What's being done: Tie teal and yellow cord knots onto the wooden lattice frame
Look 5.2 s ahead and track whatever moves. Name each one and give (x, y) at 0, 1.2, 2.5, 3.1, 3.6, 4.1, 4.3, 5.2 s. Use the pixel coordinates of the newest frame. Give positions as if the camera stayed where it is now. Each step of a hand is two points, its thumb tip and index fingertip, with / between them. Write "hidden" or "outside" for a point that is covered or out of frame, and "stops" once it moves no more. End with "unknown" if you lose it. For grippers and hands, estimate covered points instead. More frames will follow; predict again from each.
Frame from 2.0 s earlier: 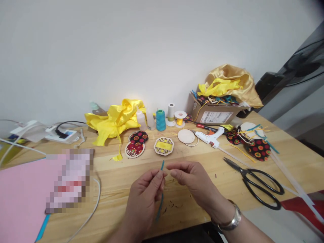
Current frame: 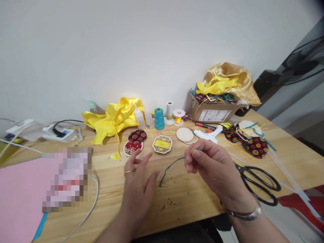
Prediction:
teal cord: (175, 161) (166, 199) (154, 199) (151, 166) (147, 215) (157, 229) (160, 235) (156, 212)
black scissors: (249, 177) (249, 177) (249, 177) (249, 177) (249, 177) (243, 171) (243, 172) (215, 189)
left hand: (155, 171)/(155, 158) (168, 169)/(169, 173) (162, 162)/(163, 168) (151, 167)/(155, 173) (151, 174)/(156, 179) (160, 182)/(163, 186) (162, 184)/(165, 187) (156, 172)/(159, 175)
right hand: (191, 150)/(197, 156) outside (177, 126)/(167, 132) (171, 61)/(154, 74) (198, 130)/(202, 135) (248, 177)/(241, 174) (256, 180)/(245, 174) (211, 202)/(208, 191)

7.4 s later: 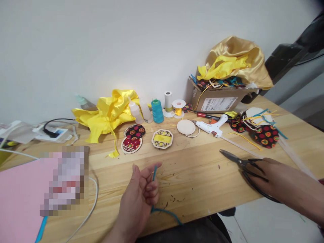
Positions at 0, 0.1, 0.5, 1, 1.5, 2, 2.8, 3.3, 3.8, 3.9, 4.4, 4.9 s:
teal cord: (157, 209) (157, 209) (162, 211) (167, 213) (169, 212) (168, 213) (152, 211) (154, 211) (156, 210) stops
left hand: (138, 163)/(160, 163) (137, 163)/(159, 162) (138, 166)/(159, 160) (146, 169)/(162, 164) (164, 183)/(168, 175) (168, 185)/(170, 195) (150, 173)/(152, 176) (153, 174)/(155, 175) (158, 176)/(163, 174) (157, 175)/(162, 173) (157, 175)/(161, 173) (157, 176)/(161, 177)

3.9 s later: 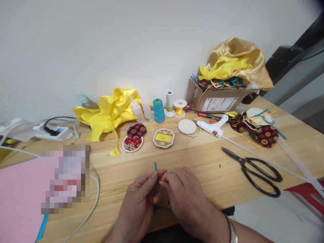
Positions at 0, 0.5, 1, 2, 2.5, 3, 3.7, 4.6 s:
teal cord: (159, 208) (159, 208) (159, 208) (168, 205) (186, 207) (177, 175) (173, 193) (171, 202)
left hand: (160, 173)/(164, 171) (159, 173)/(163, 172) (159, 174)/(163, 175) (170, 185)/(178, 188) (147, 170)/(159, 166) (145, 182)/(147, 181) (172, 184)/(177, 190) (158, 167)/(160, 168)
right hand: (166, 185)/(163, 187) (166, 185)/(163, 188) (167, 184)/(163, 186) (176, 183)/(178, 191) unknown

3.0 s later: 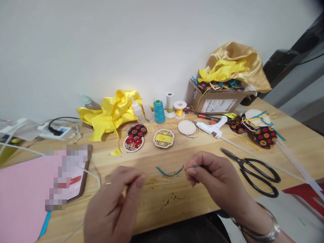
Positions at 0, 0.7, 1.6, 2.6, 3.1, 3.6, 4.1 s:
teal cord: (176, 173) (172, 192) (171, 200) (167, 198) (167, 198) (164, 200) (164, 203)
black scissors: (248, 167) (248, 167) (248, 167) (245, 165) (240, 166) (196, 181) (186, 180)
left hand: (145, 179)/(147, 179) (171, 182)/(176, 188) (157, 166)/(160, 167) (157, 166)/(160, 167) (157, 167)/(160, 168) (156, 168)/(160, 168) (160, 173)/(163, 179)
right hand: (186, 168)/(189, 177) (175, 231)/(174, 241) (207, 240)/outside (247, 169)/(247, 166) (245, 174)/(240, 163) (189, 199)/(198, 190) (176, 196)/(193, 189)

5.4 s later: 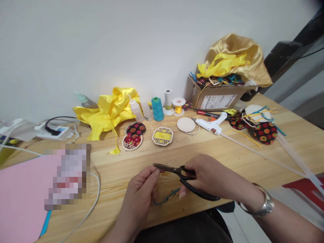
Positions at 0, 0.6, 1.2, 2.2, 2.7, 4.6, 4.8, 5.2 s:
black scissors: (186, 176) (243, 160) stops
left hand: (159, 170)/(162, 175) (140, 159)/(157, 158) (146, 163)/(160, 157) (166, 175)/(168, 185) (152, 168)/(155, 170) (152, 168)/(154, 174) (152, 165)/(157, 170) (159, 165)/(163, 164)
right hand: (180, 189)/(193, 185) (244, 162)/(248, 168) (159, 180)/(156, 175) (166, 167)/(169, 174) (169, 160)/(171, 163) unknown

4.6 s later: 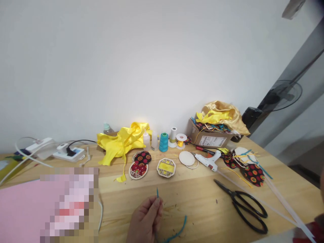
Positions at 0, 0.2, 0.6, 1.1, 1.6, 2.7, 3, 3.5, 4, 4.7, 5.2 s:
teal cord: (168, 240) (167, 236) (168, 239) (170, 238) (169, 239) (164, 192) (164, 192) (172, 237) (177, 201) (186, 186) (173, 216)
left hand: (162, 198)/(162, 205) (163, 194)/(166, 200) (167, 196)/(170, 196) (170, 196)/(172, 201) (168, 197)/(170, 200) (167, 197)/(170, 197) (167, 197)/(168, 202) (172, 201)/(176, 206) (174, 207)/(177, 214) (174, 211)/(180, 230) (176, 207)/(180, 212)

